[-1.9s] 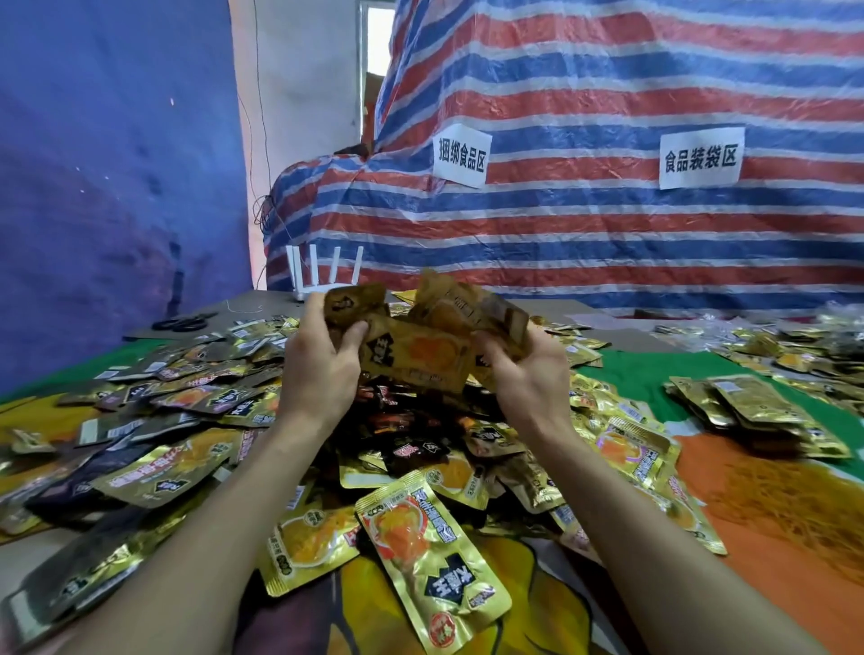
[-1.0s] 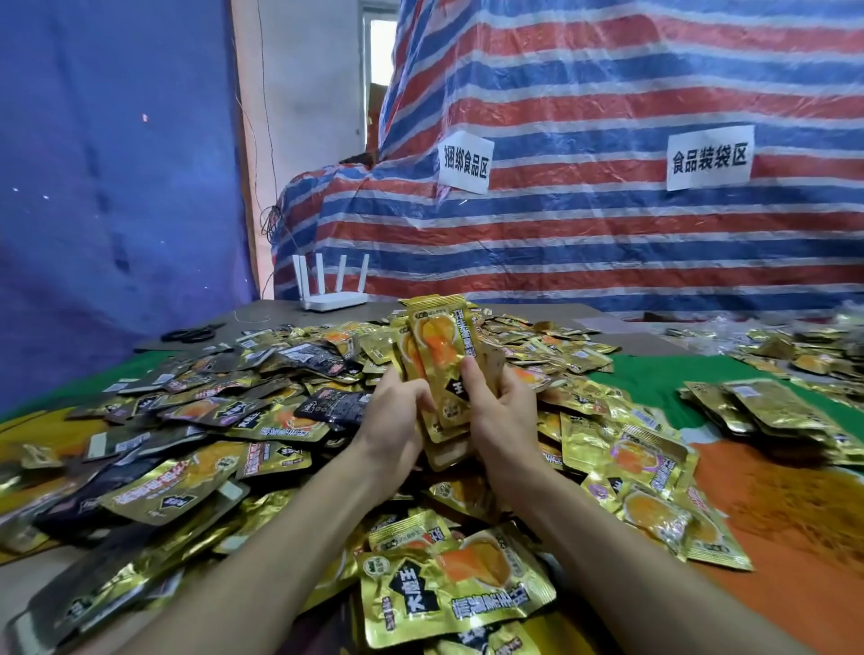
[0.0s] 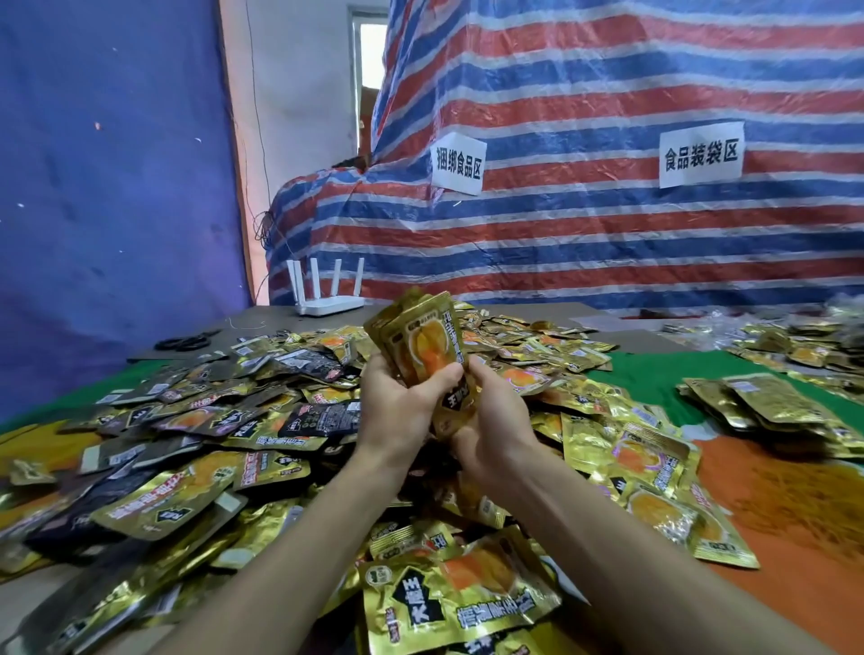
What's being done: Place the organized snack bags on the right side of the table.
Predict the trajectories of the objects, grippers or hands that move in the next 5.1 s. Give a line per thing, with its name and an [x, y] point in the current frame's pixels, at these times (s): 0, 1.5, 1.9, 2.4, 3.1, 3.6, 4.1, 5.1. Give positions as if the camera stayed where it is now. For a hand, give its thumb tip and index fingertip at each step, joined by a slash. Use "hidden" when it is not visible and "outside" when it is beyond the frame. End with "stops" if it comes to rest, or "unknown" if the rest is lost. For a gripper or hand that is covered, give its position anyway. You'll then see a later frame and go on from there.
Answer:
stack of gold snack bags: [425, 358] [521, 426] [510, 421] [447, 411] [427, 418] [435, 422] [372, 381] [439, 382]
yellow rubber band: hidden hidden hidden [559, 389] [481, 387] [471, 397] [412, 403] [451, 389]
left hand: [454, 368]/[442, 351] [523, 447]/[544, 404] [517, 442]/[528, 399] [474, 408]/[495, 379] [444, 407]/[465, 388] [454, 415]/[474, 404] [388, 347]/[395, 352] [450, 363]/[481, 370]
right hand: [464, 360]/[436, 362] [767, 521]/[764, 517] [770, 500]/[779, 493] [557, 390]/[557, 398] [518, 382]/[506, 395] [491, 378]/[471, 333] [400, 431]/[410, 370] [423, 450]/[440, 370]

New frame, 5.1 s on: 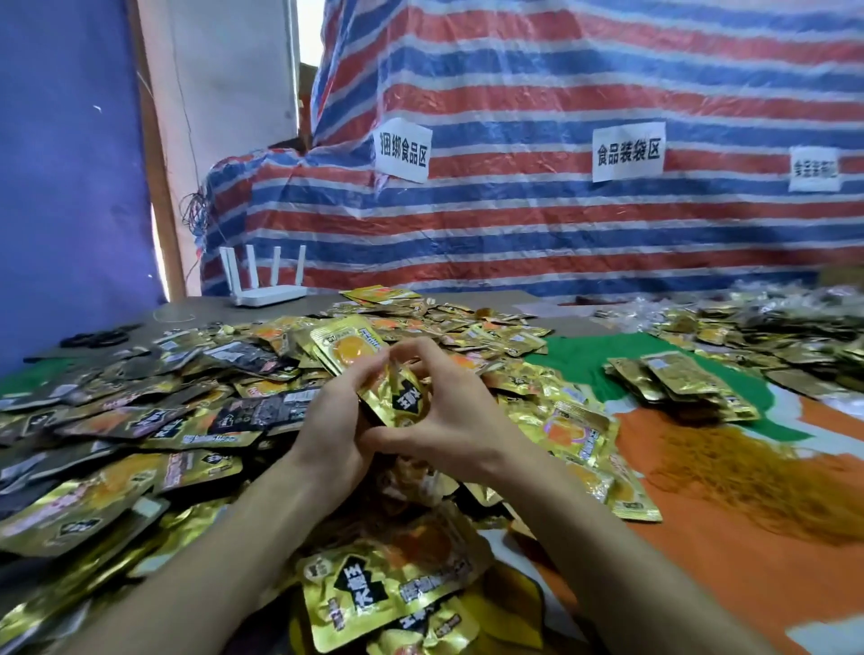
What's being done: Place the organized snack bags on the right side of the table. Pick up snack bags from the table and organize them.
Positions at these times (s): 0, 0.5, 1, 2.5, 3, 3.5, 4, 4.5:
stack of gold snack bags: [374, 367] [565, 350] [619, 379] [627, 387] stops
stack of gold snack bags: hidden hidden hidden [441, 523] [453, 454] [361, 409] [355, 410] [359, 352]
left hand: [390, 350]/[421, 356] [493, 411]/[492, 366] [477, 417]/[482, 403] [377, 566]/[445, 497] [421, 485]/[448, 450] [348, 373]/[347, 368] [336, 374]/[316, 370] [333, 325]/[346, 325]
right hand: [363, 437]/[380, 357] [560, 373]/[578, 344] [616, 384]/[624, 387] [467, 418]/[496, 415] [463, 443]/[487, 425] [395, 436]/[449, 429] [395, 450]/[414, 430] [476, 349]/[496, 321]

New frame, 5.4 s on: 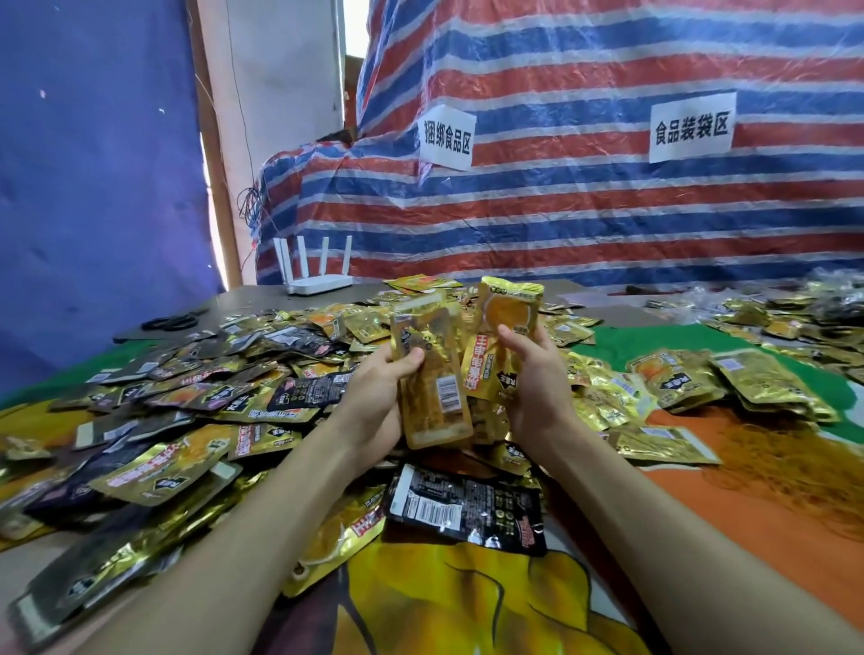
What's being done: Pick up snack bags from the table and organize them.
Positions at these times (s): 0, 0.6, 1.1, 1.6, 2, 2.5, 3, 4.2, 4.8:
stack of gold snack bags: [439, 374] [449, 361] [455, 360] [464, 365] [450, 381] [456, 405] [437, 388] [421, 378] [379, 356]
yellow rubber band: hidden hidden hidden hidden hidden hidden [772, 432] [523, 362] [448, 364]
left hand: [421, 352]/[435, 344] [437, 351]/[447, 331] [478, 408]/[466, 360] [495, 404]/[466, 352] [477, 395]/[466, 369] [488, 419]/[466, 385] [468, 394]/[454, 367] [437, 370]/[462, 369] [408, 333]/[410, 329]
right hand: [495, 331]/[489, 316] [491, 349]/[465, 347] [498, 328]/[453, 346] [501, 319]/[450, 344] [529, 311]/[518, 322] [795, 497]/[795, 490] [803, 431]/[790, 438] [549, 339]/[560, 345] [434, 396]/[445, 332]

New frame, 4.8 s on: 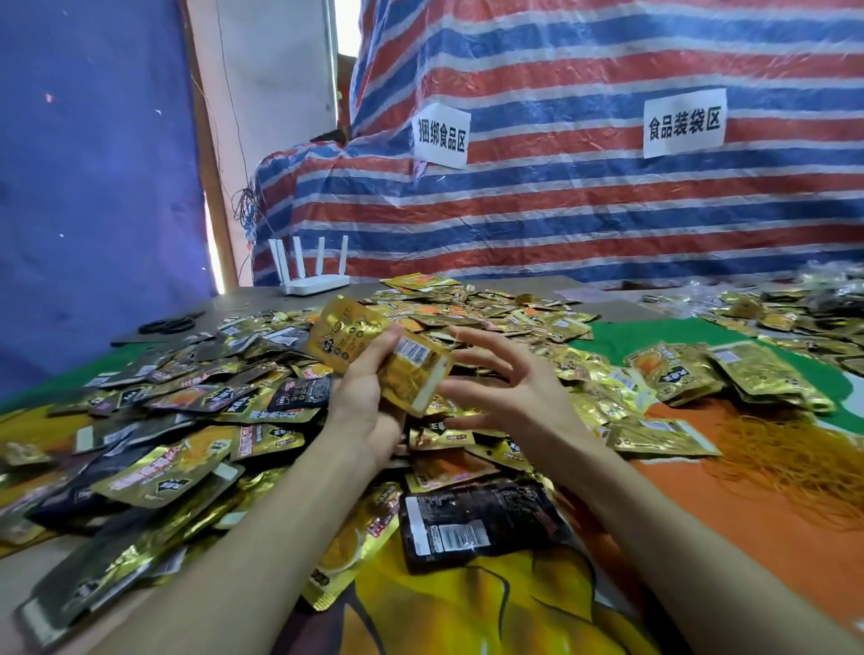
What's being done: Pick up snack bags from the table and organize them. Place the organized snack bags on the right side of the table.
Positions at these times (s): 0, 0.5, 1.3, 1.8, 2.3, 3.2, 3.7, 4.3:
stack of gold snack bags: [379, 355] [419, 351] [435, 373] [616, 317] [709, 345] [714, 353] stops
stack of black and gold snack bags: hidden hidden hidden hidden hidden [488, 500] [517, 461] [470, 367]
yellow rubber band: [448, 362] [432, 351] [450, 372] hidden hidden hidden hidden hidden
left hand: [407, 332]/[409, 328] [435, 322]/[475, 339] [472, 347]/[469, 357] [535, 393]/[530, 381] [511, 389]/[516, 381] [449, 534]/[479, 430] [499, 457]/[504, 358] [416, 359]/[438, 324]
right hand: [435, 394]/[444, 330] [414, 397]/[445, 324] [442, 397]/[444, 374] [600, 330]/[626, 320] [704, 342]/[733, 346] [567, 462]/[543, 425] [568, 401]/[530, 386] [581, 339]/[582, 325]

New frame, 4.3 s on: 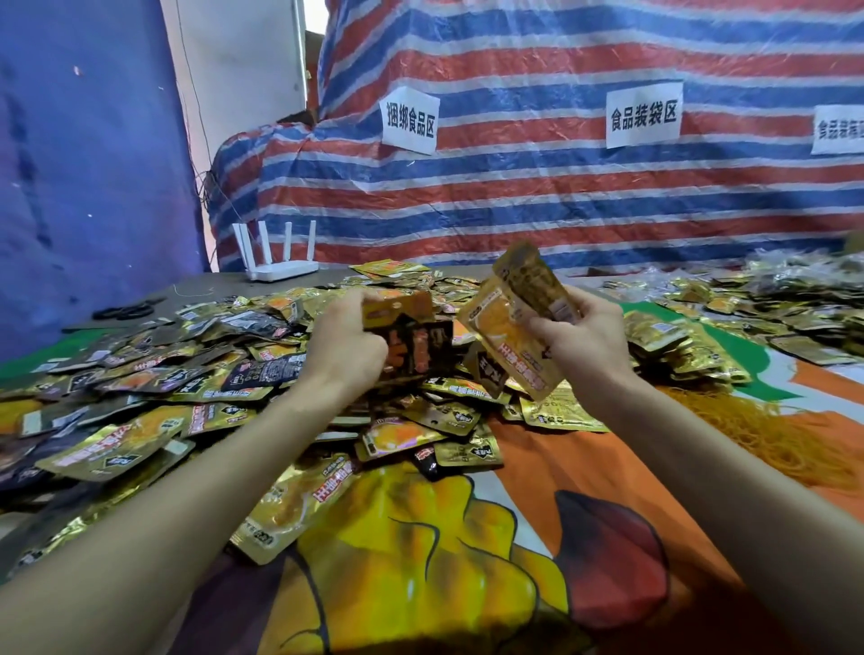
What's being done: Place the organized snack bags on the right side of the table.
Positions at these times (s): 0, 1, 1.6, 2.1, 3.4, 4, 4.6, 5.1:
stack of black and gold snack bags: [416, 344] [381, 336] [407, 384] [403, 347] [426, 355] [419, 355] [420, 356] [397, 369]
left hand: [365, 337]/[386, 304] [348, 349]/[343, 297] [389, 367]/[384, 331] [403, 322]/[368, 277] [454, 402]/[444, 369] [440, 377]/[437, 354] [445, 385]/[442, 354] [422, 372]/[429, 365]
right hand: [519, 317]/[516, 304] [434, 320]/[425, 321] [484, 300]/[477, 292] [439, 324]/[420, 311] [441, 293]/[417, 325] [476, 331]/[474, 339] [728, 465]/[737, 456] [509, 340]/[510, 350]

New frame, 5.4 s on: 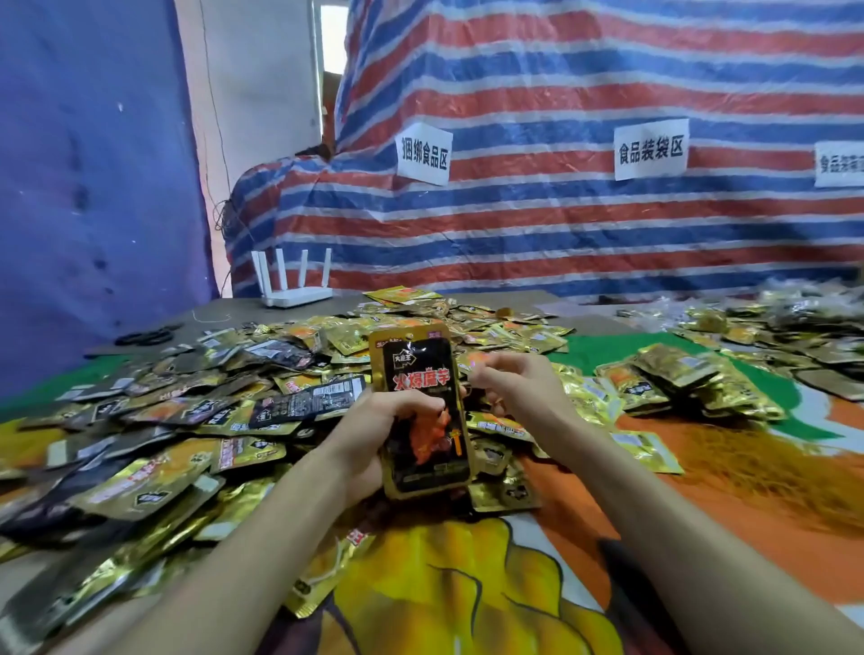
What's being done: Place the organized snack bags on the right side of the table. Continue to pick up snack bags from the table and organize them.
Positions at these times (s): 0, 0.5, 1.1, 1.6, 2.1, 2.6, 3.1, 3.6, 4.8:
stack of black and gold snack bags: [421, 409] [425, 414] [414, 414] [355, 372] [403, 365] [412, 374] [405, 378] [426, 387] [652, 379]
yellow rubber band: [470, 377] [468, 393] [486, 384] [441, 388] [426, 373] [421, 374] [412, 378] hidden hidden
left hand: [449, 413]/[457, 411] [445, 416]/[449, 422] [431, 405]/[453, 393] [378, 346]/[390, 350] [417, 352]/[441, 356] [420, 360]/[445, 362] [416, 360]/[431, 362] [457, 383]/[451, 384] [444, 395]/[451, 377]
right hand: [465, 377]/[468, 387] [469, 398]/[475, 404] [530, 362]/[521, 353] [439, 409]/[439, 360] [403, 420]/[428, 343] [472, 389]/[437, 342] [483, 375]/[457, 346] [441, 408]/[443, 395] [520, 377]/[535, 335]

